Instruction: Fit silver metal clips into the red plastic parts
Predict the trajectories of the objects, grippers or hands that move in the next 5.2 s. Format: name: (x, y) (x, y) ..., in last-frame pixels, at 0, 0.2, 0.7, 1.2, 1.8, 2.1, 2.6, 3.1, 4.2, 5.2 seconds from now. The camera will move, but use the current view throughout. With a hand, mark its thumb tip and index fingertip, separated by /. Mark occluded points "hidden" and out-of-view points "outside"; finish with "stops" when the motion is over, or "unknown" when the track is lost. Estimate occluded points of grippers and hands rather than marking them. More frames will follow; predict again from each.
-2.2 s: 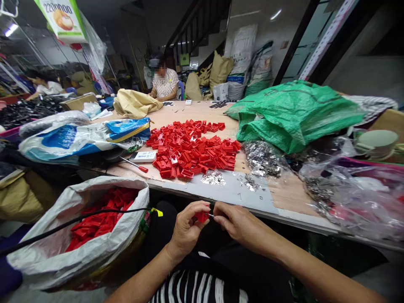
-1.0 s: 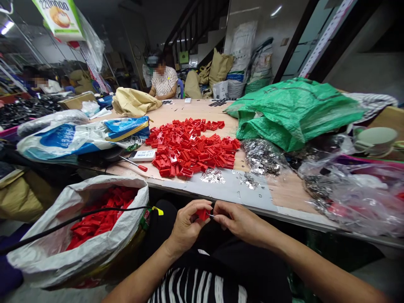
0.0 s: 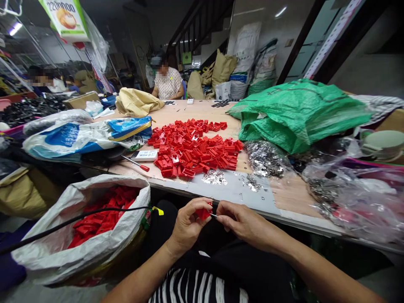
red plastic part: (203, 214) (204, 213) (203, 214) (195, 202) (197, 200) (198, 201) (201, 198) (206, 194) (207, 194) hidden
small yellow-handled screwdriver: (215, 215) (215, 211) (214, 215) (218, 218) (224, 215) (216, 209) (214, 208) (214, 199) (221, 193) hidden
left hand: (211, 218)/(212, 209) (212, 217)/(213, 207) (211, 218)/(212, 207) (201, 209)/(196, 199) (201, 207)/(195, 190) (200, 203)/(197, 187) (205, 205)/(202, 187) (209, 202)/(212, 188) (202, 187)/(203, 185) unknown
right hand: (219, 216)/(220, 221) (218, 213)/(219, 217) (220, 216)/(210, 216) (222, 218)/(222, 223) (219, 217)/(215, 212) (217, 214)/(214, 213) (217, 209)/(213, 209) (217, 200)/(212, 198) (219, 195)/(217, 198) unknown

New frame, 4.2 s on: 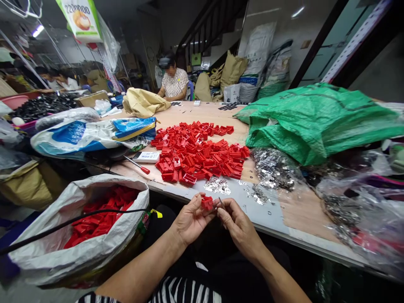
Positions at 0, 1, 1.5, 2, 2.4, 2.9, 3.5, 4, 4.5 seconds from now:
red plastic part: (207, 204) hidden hidden (196, 196) (201, 200) (204, 194) (208, 197) (211, 203) (209, 195)

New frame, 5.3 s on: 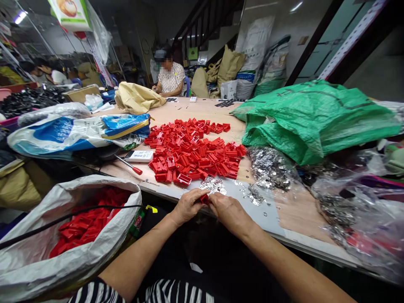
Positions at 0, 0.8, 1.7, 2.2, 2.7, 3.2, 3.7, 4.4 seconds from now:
red plastic part: (205, 199) (204, 199) (205, 220) hidden hidden hidden (204, 240) (202, 236)
small yellow-handled screwdriver: hidden (218, 200) (256, 222) outside outside outside (280, 209) (252, 195)
left hand: (208, 206)/(210, 191) (209, 206)/(210, 191) (211, 227)/(203, 212) unknown
right hand: (212, 202)/(209, 203) (220, 204)/(214, 201) (248, 223)/(245, 221) outside outside outside (281, 215)/(275, 208) (252, 199)/(249, 198)

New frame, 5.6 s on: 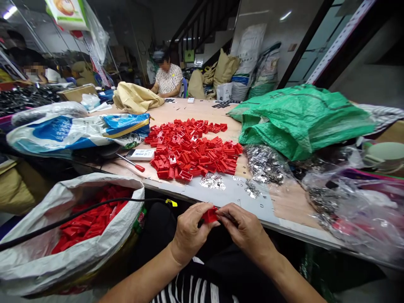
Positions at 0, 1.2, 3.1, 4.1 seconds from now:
red plastic part: (211, 215) (216, 241) (212, 243) (211, 247)
small yellow-handled screwdriver: hidden (233, 233) hidden (223, 247)
left hand: (217, 221)/(215, 205) (223, 245)/(228, 235) (213, 239)/(216, 230) (208, 237)/(218, 246)
right hand: (221, 214)/(217, 217) (219, 236)/(227, 234) unknown

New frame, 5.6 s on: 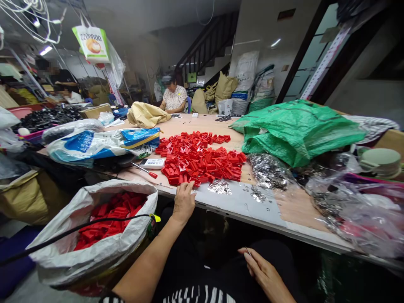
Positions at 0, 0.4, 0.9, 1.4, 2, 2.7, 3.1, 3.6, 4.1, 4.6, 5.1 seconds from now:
small yellow-handled screwdriver: (249, 254) (251, 258) (251, 261) (249, 252) (253, 193) hidden hidden (245, 191) (239, 205) (240, 211) (250, 213)
red plastic part: hidden hidden hidden hidden (192, 188) (194, 190) (202, 191) (213, 195) (220, 203) (223, 210) (227, 217)
left hand: (193, 193)/(195, 182) (195, 188)/(197, 185) (197, 188)/(194, 189) (197, 188)/(191, 192) (196, 187)/(196, 187) (198, 193)/(195, 186) (205, 195)/(201, 187) (217, 198)/(215, 191) (221, 204)/(223, 197) (224, 213)/(227, 204) (230, 219)/(230, 210)
right hand: (244, 253)/(238, 254) (246, 255)/(240, 255) (244, 258)/(238, 257) (243, 250)/(236, 251) (248, 193)/(245, 193) (238, 182)/(238, 182) (241, 184)/(240, 183) (234, 188)/(235, 191) (231, 201)/(227, 201) (232, 207)/(226, 206) (238, 211)/(235, 213)

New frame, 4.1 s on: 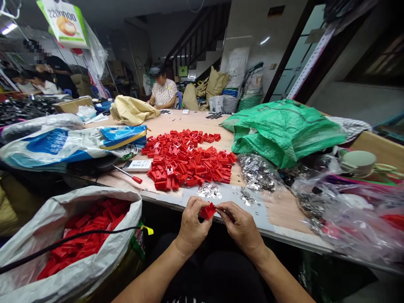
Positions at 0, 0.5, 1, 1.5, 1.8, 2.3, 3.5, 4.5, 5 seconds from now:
small yellow-handled screwdriver: (227, 213) (228, 221) (239, 222) (235, 235) (236, 236) (229, 225) (232, 197) (230, 219) (234, 221)
red plastic part: (208, 211) (211, 220) (215, 227) (218, 241) (219, 241) (210, 228) (208, 216) (214, 222) (214, 220)
left hand: (209, 212)/(211, 205) (212, 222)/(215, 214) (218, 230)/(218, 220) (219, 241)/(226, 234) (222, 244)/(224, 236) (216, 235)/(212, 223) (214, 223)/(207, 211) (217, 229)/(220, 214) (219, 229)/(217, 212)
right hand: (219, 209)/(215, 209) (221, 217)/(214, 215) (226, 222)/(224, 221) (222, 235)/(226, 234) (226, 237)/(224, 232) (219, 224)/(216, 220) (222, 198)/(225, 203) (218, 220)/(226, 229) (226, 219)/(227, 227)

